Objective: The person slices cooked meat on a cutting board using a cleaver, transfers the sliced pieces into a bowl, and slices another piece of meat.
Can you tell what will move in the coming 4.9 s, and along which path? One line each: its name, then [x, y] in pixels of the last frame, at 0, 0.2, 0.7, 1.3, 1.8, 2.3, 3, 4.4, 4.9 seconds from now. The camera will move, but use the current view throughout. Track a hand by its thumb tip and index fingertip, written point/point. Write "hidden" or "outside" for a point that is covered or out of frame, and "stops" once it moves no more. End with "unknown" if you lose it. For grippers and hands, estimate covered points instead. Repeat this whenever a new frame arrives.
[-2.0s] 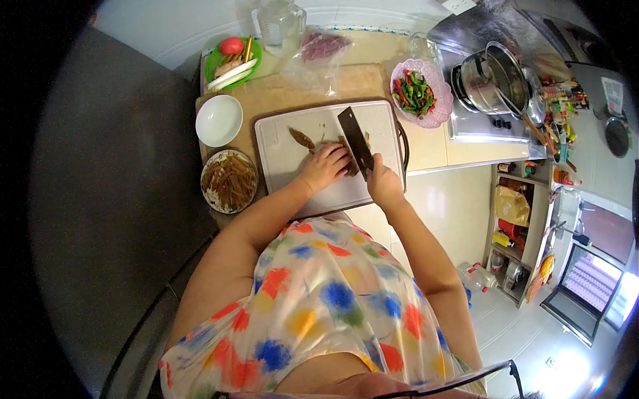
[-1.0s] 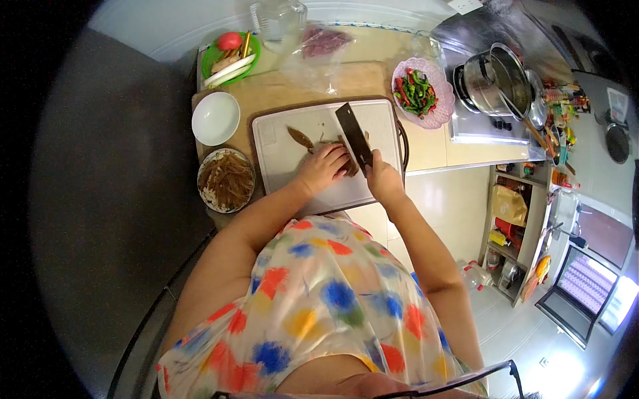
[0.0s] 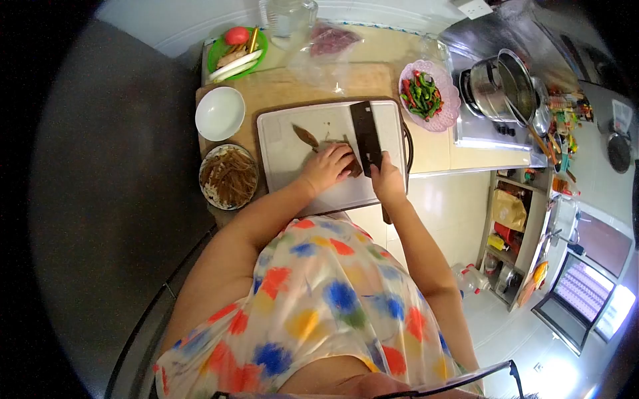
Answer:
cleaver with dark blade: [366, 137] [357, 142] [349, 137] [357, 143] [355, 138] [358, 143] [346, 140] [366, 140] [355, 147]
right hand: [374, 166]/[381, 156] [369, 173]/[376, 164] [363, 169]/[368, 150] [369, 175]/[376, 165] [367, 170]/[374, 153] [371, 174]/[378, 163] [364, 175]/[366, 161] [373, 168]/[380, 158] [370, 178]/[375, 167]

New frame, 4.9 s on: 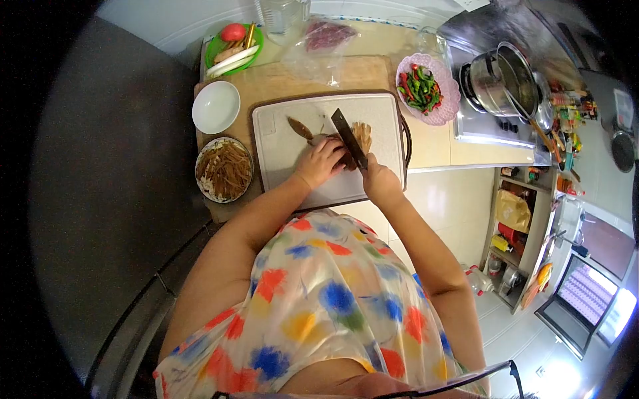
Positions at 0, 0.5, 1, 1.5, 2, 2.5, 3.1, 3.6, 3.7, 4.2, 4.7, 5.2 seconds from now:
cleaver with dark blade: [349, 139] [338, 129] [350, 138] [346, 138] [354, 130] [348, 138] [337, 129] [348, 135] [347, 137] [339, 133] [351, 134] [343, 139]
right hand: [365, 170]/[370, 160] [357, 164]/[359, 152] [366, 167]/[372, 158] [367, 170]/[368, 151] [363, 161]/[369, 149] [363, 168]/[371, 158] [356, 162]/[357, 148] [363, 166]/[372, 152] [363, 168]/[369, 155] [358, 167]/[360, 157] [364, 166]/[372, 154] [364, 171]/[365, 164]

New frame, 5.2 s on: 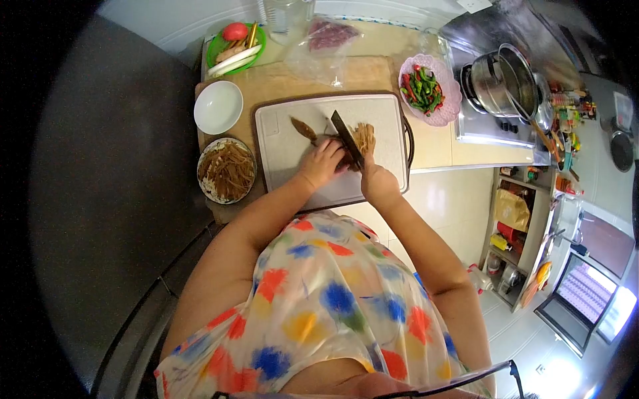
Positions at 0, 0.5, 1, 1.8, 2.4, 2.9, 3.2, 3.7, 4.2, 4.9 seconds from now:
cleaver with dark blade: [347, 140] [349, 134] [406, 140] [231, 204] [223, 192] [244, 193] [361, 152] [374, 160] [354, 148] [350, 143]
small bunch of sliced meat strips: hidden hidden hidden [237, 184] [204, 172] [221, 167] hidden hidden hidden hidden
left hand: [346, 167]/[342, 152] [347, 168]/[345, 152] [338, 158]/[337, 149] [237, 214]/[237, 204] [220, 179]/[212, 164] [200, 173]/[196, 162] [275, 155]/[273, 142] [343, 168]/[347, 155] stops
right hand: [369, 172]/[369, 165] [364, 165]/[370, 154] [400, 173]/[405, 170] [273, 199]/[265, 195] [239, 193]/[230, 189] [286, 196]/[279, 191] [370, 186]/[376, 185] [385, 189]/[392, 179] [368, 185]/[374, 172] [371, 178]/[372, 163]

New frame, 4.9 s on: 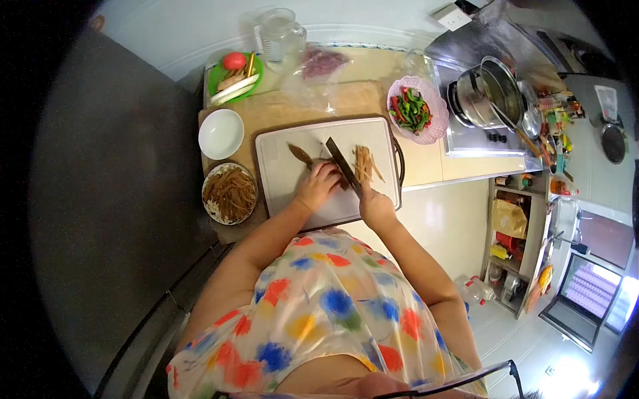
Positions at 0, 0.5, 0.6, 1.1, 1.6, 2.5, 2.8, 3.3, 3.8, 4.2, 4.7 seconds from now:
cleaver with dark blade: [343, 166] [335, 156] [333, 155] [342, 163] [339, 160] [341, 160] [339, 161] [331, 154] [339, 161] [334, 157] [341, 158]
right hand: [364, 197]/[365, 184] [356, 190]/[356, 178] [353, 187]/[353, 174] [361, 193]/[365, 173] [361, 193]/[361, 183] [359, 191]/[364, 171] [359, 190]/[360, 176] [350, 184]/[351, 170] [359, 191]/[361, 175] [357, 188]/[355, 172] [355, 186]/[362, 173]

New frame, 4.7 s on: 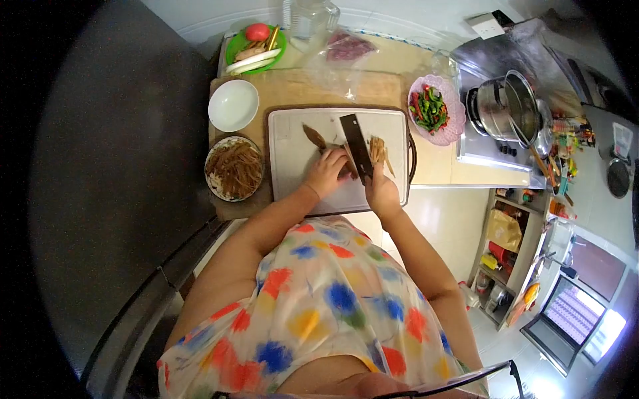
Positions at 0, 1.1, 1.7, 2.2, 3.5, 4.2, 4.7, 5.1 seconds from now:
left hand: [346, 174]/[348, 158] [346, 175]/[347, 161] [346, 174]/[345, 163] [346, 174]/[347, 162] [343, 176]/[345, 162] [341, 166]/[344, 161] stops

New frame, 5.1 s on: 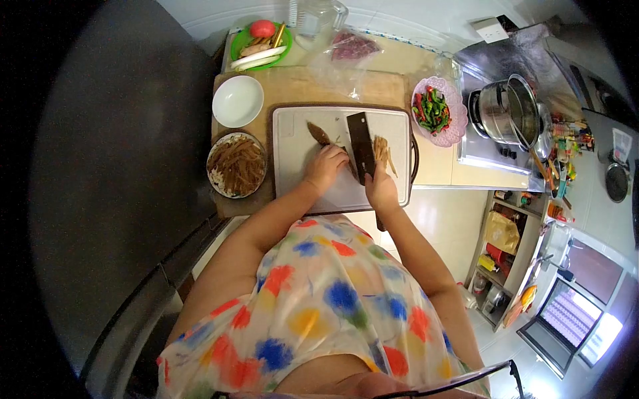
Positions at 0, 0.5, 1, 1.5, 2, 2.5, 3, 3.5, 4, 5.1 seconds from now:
right hand: [369, 175]/[377, 165] [369, 180]/[371, 171] [366, 171]/[378, 152] [376, 182]/[390, 151] [374, 186]/[384, 171] [373, 186]/[376, 178] [366, 180]/[370, 172] [374, 180]/[383, 174] [368, 184]/[376, 171] [366, 185]/[373, 177]

